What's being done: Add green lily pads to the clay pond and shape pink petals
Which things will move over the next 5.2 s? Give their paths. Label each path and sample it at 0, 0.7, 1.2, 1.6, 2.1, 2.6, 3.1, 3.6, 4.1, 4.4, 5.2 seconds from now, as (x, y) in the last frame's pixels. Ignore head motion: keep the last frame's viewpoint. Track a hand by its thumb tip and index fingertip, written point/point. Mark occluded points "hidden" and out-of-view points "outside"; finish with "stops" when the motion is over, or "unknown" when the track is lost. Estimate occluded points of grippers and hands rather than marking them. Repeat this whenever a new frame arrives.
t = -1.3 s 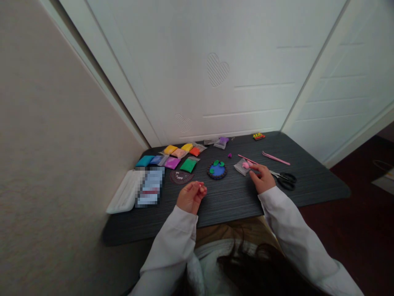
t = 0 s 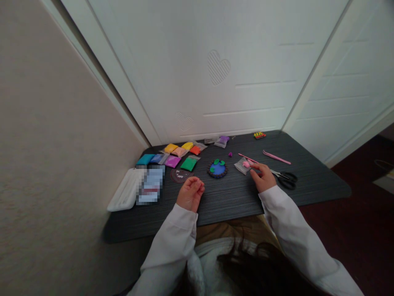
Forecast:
small piece of pink clay: (201, 183) (205, 180) (205, 183) (195, 185) (201, 180) (205, 180) (209, 185) (208, 186) (204, 189) (197, 188) (202, 182)
left hand: (202, 182)/(198, 179) (202, 183)/(201, 178) (205, 184)/(203, 180) (193, 177)/(196, 187) (201, 181)/(200, 181) (204, 182)/(205, 179) (208, 186)/(207, 184) (210, 189)/(206, 182) (204, 186)/(201, 188) (194, 179)/(196, 189) (201, 181)/(198, 182)

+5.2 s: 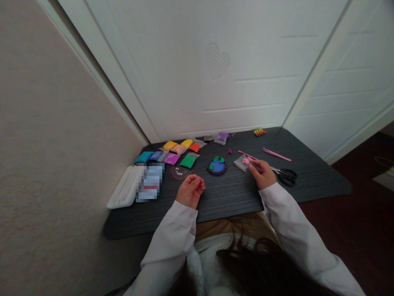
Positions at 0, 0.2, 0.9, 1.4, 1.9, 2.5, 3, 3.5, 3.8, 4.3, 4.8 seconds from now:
right hand: (251, 167)/(250, 162) (255, 171)/(251, 161) (258, 173)/(257, 174) (269, 173)/(274, 171) (268, 172)/(272, 170) (268, 171)/(271, 170) (267, 174)/(262, 157) (266, 174)/(268, 168) (266, 175)/(270, 172) stops

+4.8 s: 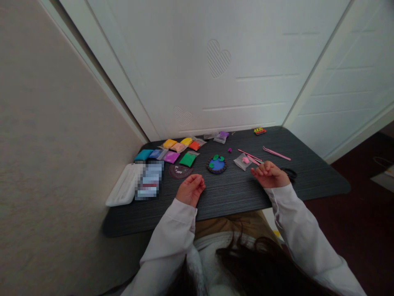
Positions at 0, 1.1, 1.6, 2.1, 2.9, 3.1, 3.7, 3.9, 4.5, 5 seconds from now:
small piece of pink clay: (201, 178) (212, 183) (209, 180) (210, 180) (210, 183) (211, 184) (208, 184) (207, 184) (206, 180) (204, 181)
left hand: (201, 177)/(199, 177) (214, 184)/(212, 184) (211, 180)/(212, 178) (213, 183)/(212, 179) (213, 184)/(211, 185) (214, 186)/(210, 187) (215, 187)/(206, 189) (214, 187)/(205, 189) (211, 182)/(210, 182) (208, 180)/(211, 176)
right hand: (267, 174)/(269, 171) (225, 183)/(222, 181) (227, 181)/(224, 180) stops

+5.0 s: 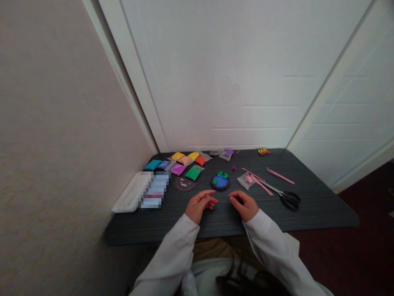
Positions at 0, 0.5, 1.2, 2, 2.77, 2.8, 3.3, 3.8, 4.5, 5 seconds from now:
left hand: (212, 196)/(215, 192) (213, 196)/(215, 191) (212, 195)/(212, 191) (212, 195)/(211, 195) (208, 192)/(209, 204) (207, 192)/(208, 204) (214, 197)/(215, 196) (229, 206)/(227, 205) (243, 227)/(240, 206) (229, 225)/(226, 206)
right hand: (231, 198)/(229, 198) (231, 198)/(229, 197) (258, 189)/(251, 176) (254, 200)/(259, 199) (260, 197)/(265, 198) (260, 196)/(266, 198) (259, 194)/(261, 194) (256, 192)/(258, 191) stops

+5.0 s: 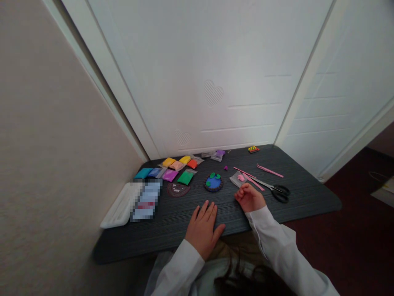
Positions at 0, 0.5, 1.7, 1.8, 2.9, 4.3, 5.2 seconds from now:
right hand: (244, 189)/(245, 188) (243, 190)/(244, 188) (252, 180)/(243, 178) (253, 181)/(245, 177) (248, 193)/(253, 191) (247, 192)/(251, 191) (246, 192)/(250, 190)

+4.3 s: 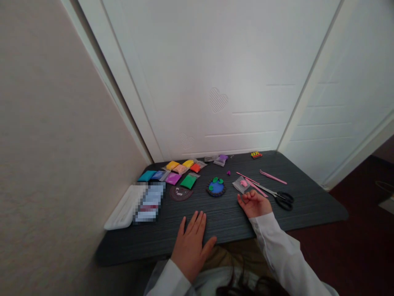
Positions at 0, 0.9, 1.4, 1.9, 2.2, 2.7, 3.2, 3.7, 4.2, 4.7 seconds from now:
left hand: (212, 238)/(208, 216) (215, 248)/(210, 223) (210, 242)/(205, 219) (214, 245)/(210, 221) (205, 242)/(202, 223) (218, 245)/(216, 221) (208, 247)/(207, 225) (213, 239)/(209, 218) (220, 247)/(217, 223) (211, 251)/(210, 227)

